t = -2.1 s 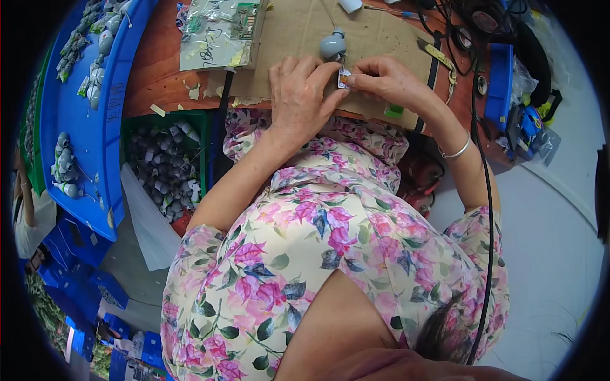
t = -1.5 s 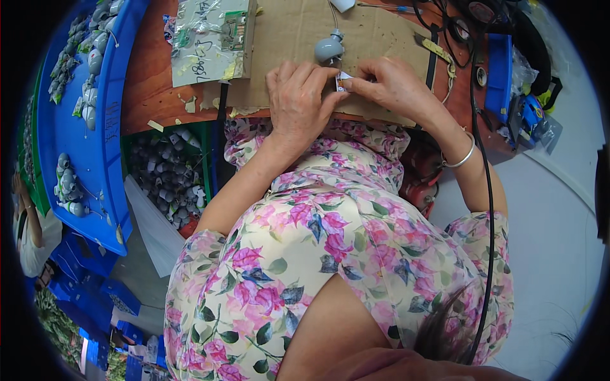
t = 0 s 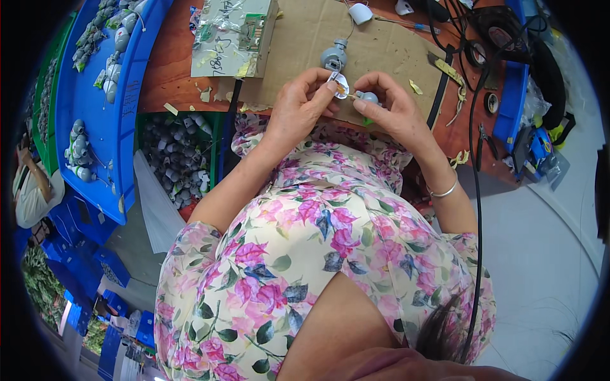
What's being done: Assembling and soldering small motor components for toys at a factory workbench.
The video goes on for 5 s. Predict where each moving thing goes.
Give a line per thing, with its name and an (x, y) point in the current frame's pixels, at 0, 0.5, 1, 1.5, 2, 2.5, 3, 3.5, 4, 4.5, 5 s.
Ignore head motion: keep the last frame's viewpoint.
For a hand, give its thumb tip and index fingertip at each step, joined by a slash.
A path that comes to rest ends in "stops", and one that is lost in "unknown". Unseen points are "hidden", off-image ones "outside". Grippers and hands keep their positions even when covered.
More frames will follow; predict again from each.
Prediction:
grey toy limb assembly with wire: (340, 85) (339, 79) (338, 80) (338, 81) (343, 82) (344, 82) (341, 81) (334, 83) (330, 69) (330, 68) (329, 47)
left hand: (339, 84)/(343, 84) (341, 84)/(344, 81) (340, 83)/(344, 81) (339, 83)/(343, 80) (341, 88)/(345, 83) (343, 90)/(346, 80) (340, 83)/(345, 81) (344, 77)/(356, 97) (331, 65)/(352, 78) (325, 66)/(349, 74) (328, 47)/(349, 53)
right hand: (360, 104)/(358, 89) (346, 95)/(354, 87) (355, 106)/(358, 89) (366, 107)/(367, 85) (362, 89)/(357, 83) (356, 88)/(363, 86) (351, 78)/(361, 82) (351, 101)/(347, 71) (381, 51)/(377, 33) outside unknown

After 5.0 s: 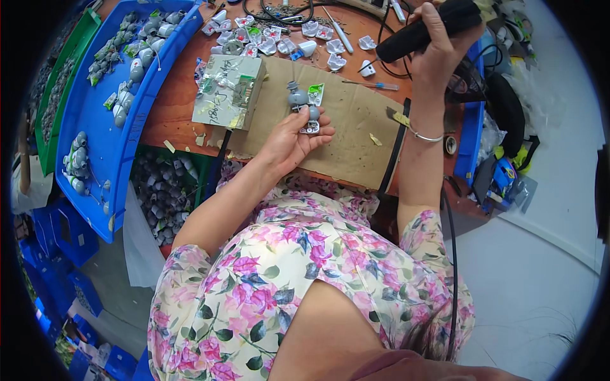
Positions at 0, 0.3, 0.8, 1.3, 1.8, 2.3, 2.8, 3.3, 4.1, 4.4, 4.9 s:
black electric screwdriver: (427, 30) (379, 9) (391, 8) (394, 65) (384, 69) (400, 72) (399, 76) (406, 81) (410, 93) (403, 103) (398, 101)
left hand: (306, 107)/(323, 112) (307, 110)/(327, 115) (311, 111)/(329, 116) (312, 101)/(329, 106) (314, 101)/(329, 106) (311, 99)/(328, 105) (313, 98)/(331, 106) (313, 98)/(332, 106) (315, 98)/(334, 107) (319, 97)/(336, 108) (321, 98)/(339, 110)
right hand: (434, 1)/outside outside outside (423, 43)/(431, 16) (385, 43)/(412, 14) (406, 59)/(435, 24) (404, 65)/(443, 26) (417, 81)/(456, 43) (433, 100)/(431, 52) (428, 122)/(417, 54) (417, 116)/(407, 51)

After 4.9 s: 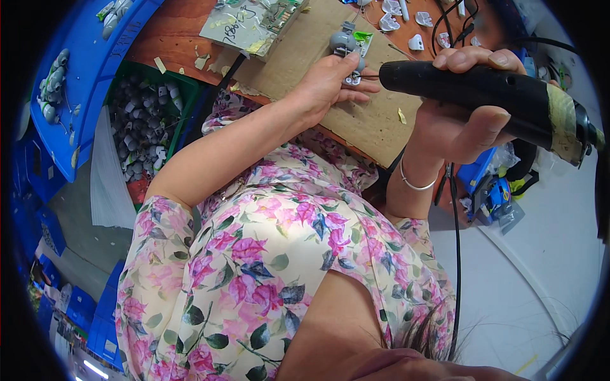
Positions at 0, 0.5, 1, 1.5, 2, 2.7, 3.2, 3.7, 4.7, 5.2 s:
black electric screwdriver: (486, 97) (472, 84) (480, 93) (483, 95) (482, 100) (478, 124) (479, 119) (474, 110) (482, 81) hidden
left hand: (359, 51)/(372, 71) (356, 52)/(366, 69) (351, 51)/(363, 66) (352, 52)/(364, 66) (352, 51)/(365, 66) (352, 52)/(366, 67) (355, 53)/(367, 70) (358, 57)/(366, 72) (350, 61)/(358, 74) (334, 34)/(370, 57)
right hand: (512, 128)/(507, 56) (467, 106)/(469, 32) (516, 165)/(490, 58) (518, 170)/(493, 63) (516, 177)/(498, 74) (501, 211)/(509, 100) (509, 207)/(507, 97) (498, 204)/(462, 80) (506, 143)/(490, 25) outside

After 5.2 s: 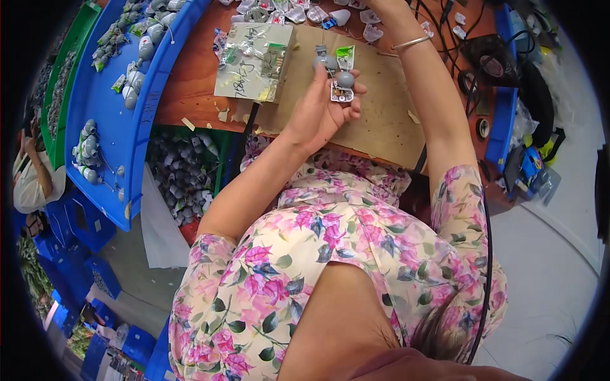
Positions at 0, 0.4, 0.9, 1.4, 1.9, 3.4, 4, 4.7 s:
grey toy limb assembly with wire: (339, 75) (327, 67) (338, 86) (339, 81) (344, 94) (334, 86) (331, 87) (326, 89)
white plastic cover shell: (373, 33) (373, 33) (373, 33) (373, 33) (373, 33) (373, 33) (373, 33) (355, 47)
left hand: (321, 65)/(361, 75) (336, 93)/(346, 72) (325, 92)/(336, 61) (320, 69)/(332, 57) (334, 75)/(350, 67) (335, 88)/(337, 65) (324, 82)/(338, 69) (326, 103)/(331, 77)
right hand: outside (352, 4)/outside (352, 100)/(333, 88) (348, 104)/(358, 82) (361, 95)/(346, 98) (365, 111)/(353, 120) (358, 133)/(354, 134) (367, 48)/(358, 39)

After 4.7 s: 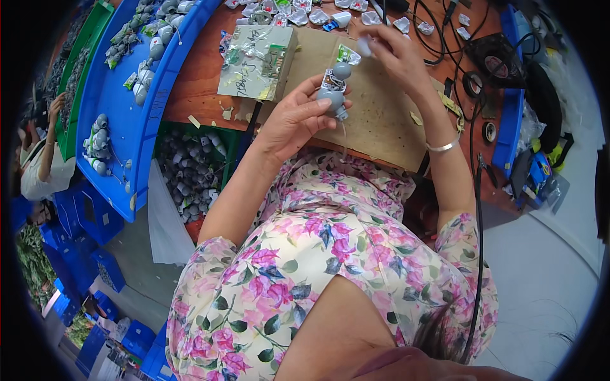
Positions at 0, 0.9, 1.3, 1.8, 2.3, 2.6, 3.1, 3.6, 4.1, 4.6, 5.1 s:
grey toy limb assembly with wire: (335, 86) (334, 101) (342, 114) (349, 111) (355, 97) (356, 85) (352, 78) stops
black electric screwdriver: hidden hidden hidden hidden hidden outside outside outside (485, 55) (472, 60) (476, 70)
white plastic cover shell: (365, 46) (374, 85) (353, 113) (353, 110) (357, 95) (356, 85) (355, 80) (355, 80) (355, 80) hidden hidden
left hand: (334, 100)/(340, 74) (326, 100)/(342, 92) (338, 108)/(353, 112) (350, 125)/(347, 101) (356, 109)/(355, 92) (351, 97)/(360, 77) (360, 37)/(358, 32) (350, 33)/(348, 32) (340, 67)/(351, 86) (350, 71)/(358, 91) (351, 69)/(359, 89)
right hand: (378, 47)/(369, 37) (378, 97)/(383, 71) (358, 125)/(352, 103) (364, 122)/(364, 99) (373, 107)/(372, 84) (358, 28)/(361, 5) outside unknown

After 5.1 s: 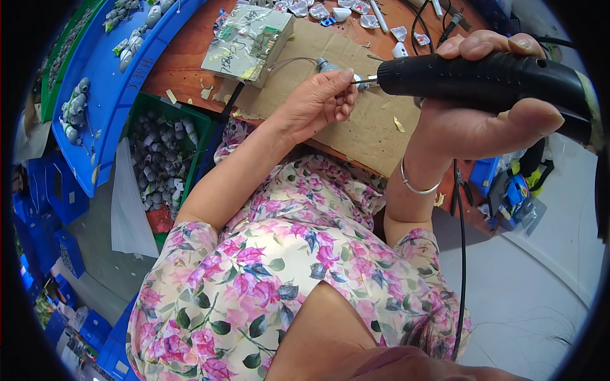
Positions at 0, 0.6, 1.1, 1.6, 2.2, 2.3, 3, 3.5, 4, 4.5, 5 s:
grey toy limb assembly with wire: (347, 77) (350, 81) (350, 86) (355, 92) (361, 93) (362, 94) (349, 79) (331, 75) (312, 58) (306, 116) (314, 127)
black electric screwdriver: (486, 83) (479, 70) (462, 57) (463, 55) (470, 55) (475, 59) (419, 19) (402, 10) (409, 14) stops
white plastic cover shell: hidden (352, 81) (354, 87) (360, 94) (365, 94) (366, 96) (355, 78) (334, 73) (313, 55) (314, 109) (321, 121)
left hand: (350, 68)/(354, 90) (349, 85)/(350, 60) (345, 96)/(352, 74) (353, 101)/(360, 77) (350, 104)/(368, 77) (350, 103)/(370, 78) (351, 95)/(342, 78) (339, 103)/(323, 70) (288, 58)/(337, 67) (327, 126)/(324, 95) (333, 136)/(328, 107)
right hand: (563, 165)/(524, 46) (532, 97)/(494, 25) (499, 76)/(456, 14) (454, 71)/(420, 28) (485, 88)/(430, 26) (489, 105)/(430, 27) outside (386, 4)/outside (408, 33)/(399, 37) (348, 67)/(330, 72) (322, 44)/(311, 52)

